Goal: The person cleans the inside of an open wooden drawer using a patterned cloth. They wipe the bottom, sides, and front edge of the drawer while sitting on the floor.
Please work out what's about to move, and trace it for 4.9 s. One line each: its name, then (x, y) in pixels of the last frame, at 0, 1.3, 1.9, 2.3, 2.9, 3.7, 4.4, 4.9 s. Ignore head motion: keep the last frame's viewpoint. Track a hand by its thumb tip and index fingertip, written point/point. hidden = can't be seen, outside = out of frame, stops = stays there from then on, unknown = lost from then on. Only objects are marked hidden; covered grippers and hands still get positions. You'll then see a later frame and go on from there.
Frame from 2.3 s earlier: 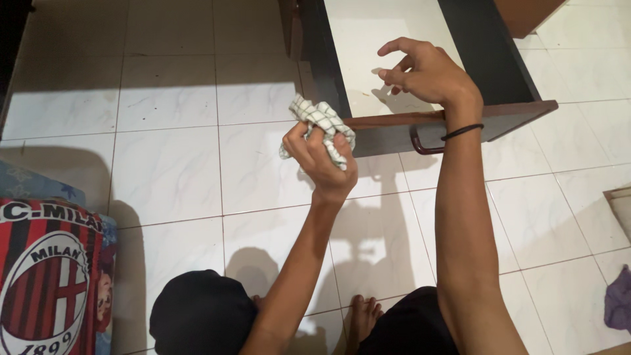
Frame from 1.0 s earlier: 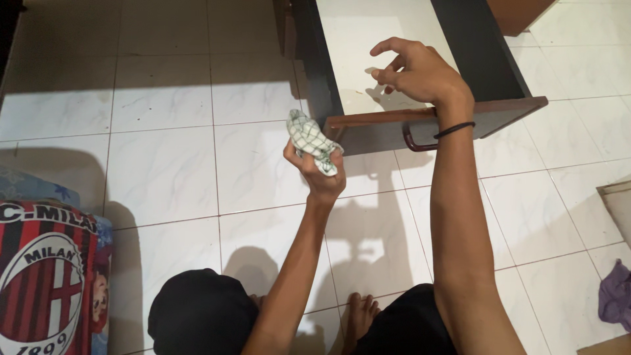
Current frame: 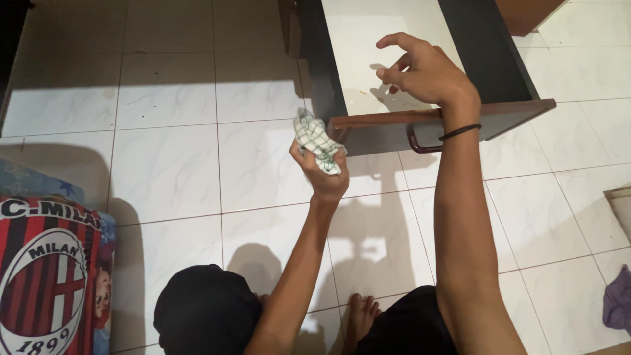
green and white checked cloth: (315, 140) (326, 127) (316, 136) (316, 128) (320, 122) (316, 113) (439, 29) (498, 110)
left hand: (341, 145)/(319, 127) (350, 140)/(322, 125) (338, 146)/(316, 137) (341, 143)/(319, 133) (341, 139)/(316, 124) (331, 144)/(346, 117) outside (374, 96)/(375, 93)
right hand: (377, 75)/(380, 49) (376, 75)/(377, 50) (375, 72)/(375, 46) (372, 72)/(373, 46) (372, 75)/(374, 49) (374, 74)/(377, 48) outside (495, 94)/(507, 79)

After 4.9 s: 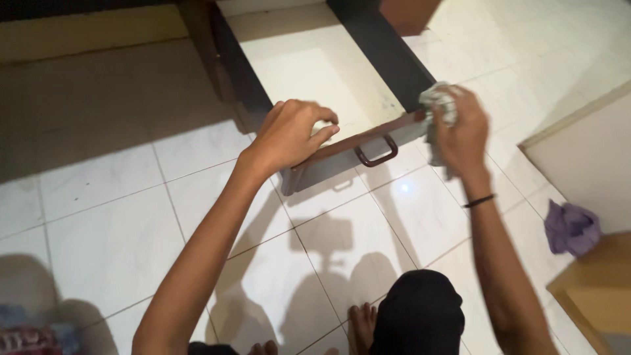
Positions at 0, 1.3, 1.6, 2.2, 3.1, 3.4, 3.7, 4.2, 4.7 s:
green and white checked cloth: (438, 113) (420, 130) (404, 141) (429, 134) (362, 160) (369, 158) (367, 168) (345, 175) (325, 171)
left hand: (336, 126)/(334, 122) (333, 122)/(328, 133) (328, 121)/(324, 129) (328, 120)/(323, 132) (320, 120)/(317, 131) (317, 117)/(319, 124) (301, 115)/(302, 121) (305, 117)/(296, 138) (307, 117)/(296, 135)
right hand: (432, 101)/(438, 88) (423, 131)/(421, 104) (411, 140)/(405, 111) (432, 132)/(436, 104) (375, 158)/(369, 128) (373, 153)/(379, 118) (363, 156)/(365, 119) (348, 167)/(341, 129) (331, 176)/(318, 138)

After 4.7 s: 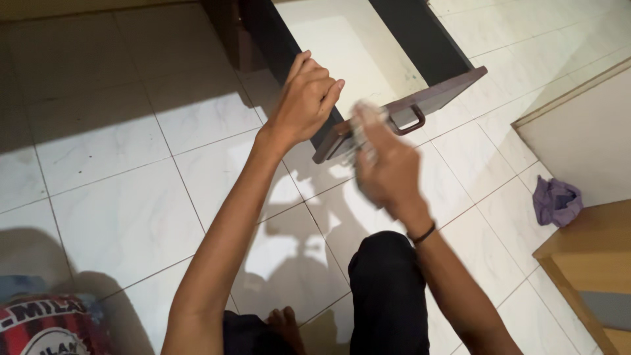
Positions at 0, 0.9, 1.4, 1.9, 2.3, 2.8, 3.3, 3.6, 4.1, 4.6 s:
green and white checked cloth: (363, 138) (453, 115) (456, 114) (479, 112) (455, 104) (447, 119) (423, 130) (438, 126) (434, 127) (415, 137)
right hand: (367, 143)/(358, 105) (465, 97)/(467, 67) (469, 92)/(472, 66) (495, 89)/(491, 82) (453, 89)/(464, 82) (457, 77)/(455, 72) (438, 100)/(436, 90) (453, 83)/(452, 77) (447, 95)/(447, 84) (421, 107)/(420, 95)

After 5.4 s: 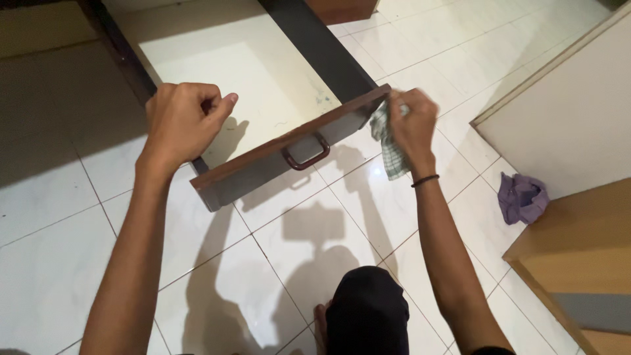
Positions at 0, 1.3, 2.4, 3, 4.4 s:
green and white checked cloth: (389, 138) (369, 125) (380, 133) (354, 117) (244, 68)
left hand: (228, 95)/(217, 119) (227, 97)/(215, 119) (228, 103)/(216, 122) (227, 101)/(215, 121) (211, 87)/(212, 97)
right hand: (387, 93)/(386, 98) (387, 93)/(389, 91) (391, 121)/(413, 111) (308, 122)/(310, 122) (234, 108)/(233, 79)

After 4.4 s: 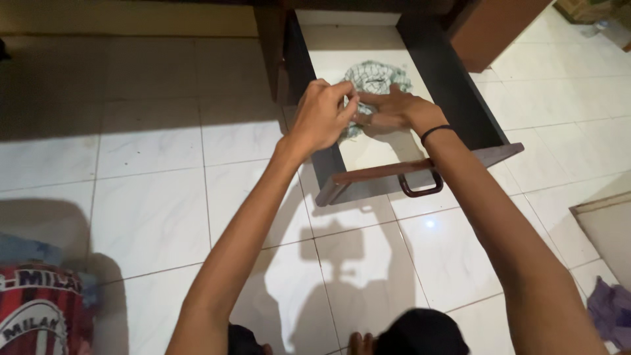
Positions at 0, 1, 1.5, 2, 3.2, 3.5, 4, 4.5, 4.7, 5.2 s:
green and white checked cloth: (375, 87) (556, 165) (513, 125) (549, 158) (479, 139) (471, 129) (475, 134) (467, 134) (468, 135) (479, 118)
left hand: (357, 96)/(352, 105) (359, 103)/(343, 109) (360, 101)/(342, 110) (364, 103)/(347, 105) (453, 174)/(441, 150) (453, 167)/(441, 143) (448, 165)/(433, 143) (448, 166)/(438, 141) (447, 167)/(437, 144) (460, 180)/(448, 153)
right hand: (354, 118)/(358, 93) (571, 180)/(628, 182) (546, 128)/(557, 120) (567, 174)/(560, 154) (481, 135)/(478, 130) (474, 128)/(468, 129) (479, 131)/(473, 130) (474, 135)/(467, 134) (470, 135)/(468, 129) (486, 140)/(482, 123)

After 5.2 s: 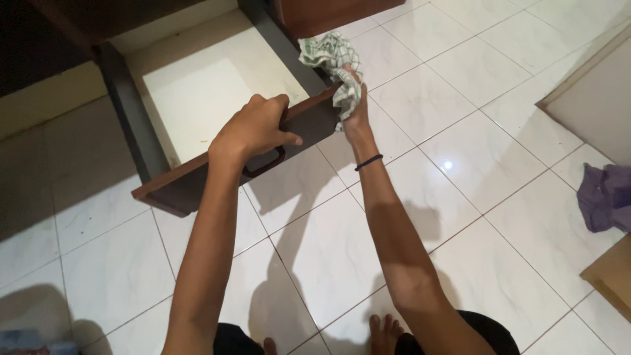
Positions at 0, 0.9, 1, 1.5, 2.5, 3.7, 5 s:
green and white checked cloth: (336, 67) (335, 88) (333, 83) (338, 140) (368, 121) (342, 91) (350, 130)
left hand: (300, 146)/(280, 124) (298, 152)/(283, 122) (301, 150)/(284, 123) (304, 149)/(285, 126) (302, 144)/(284, 122) (306, 144)/(288, 118) (305, 143)/(291, 116)
right hand: (352, 87)/(346, 70) (351, 73)/(333, 78) (353, 72)/(333, 80) (348, 101)/(331, 104) (377, 100)/(382, 95) (348, 69)/(333, 72) (363, 90)/(343, 94)

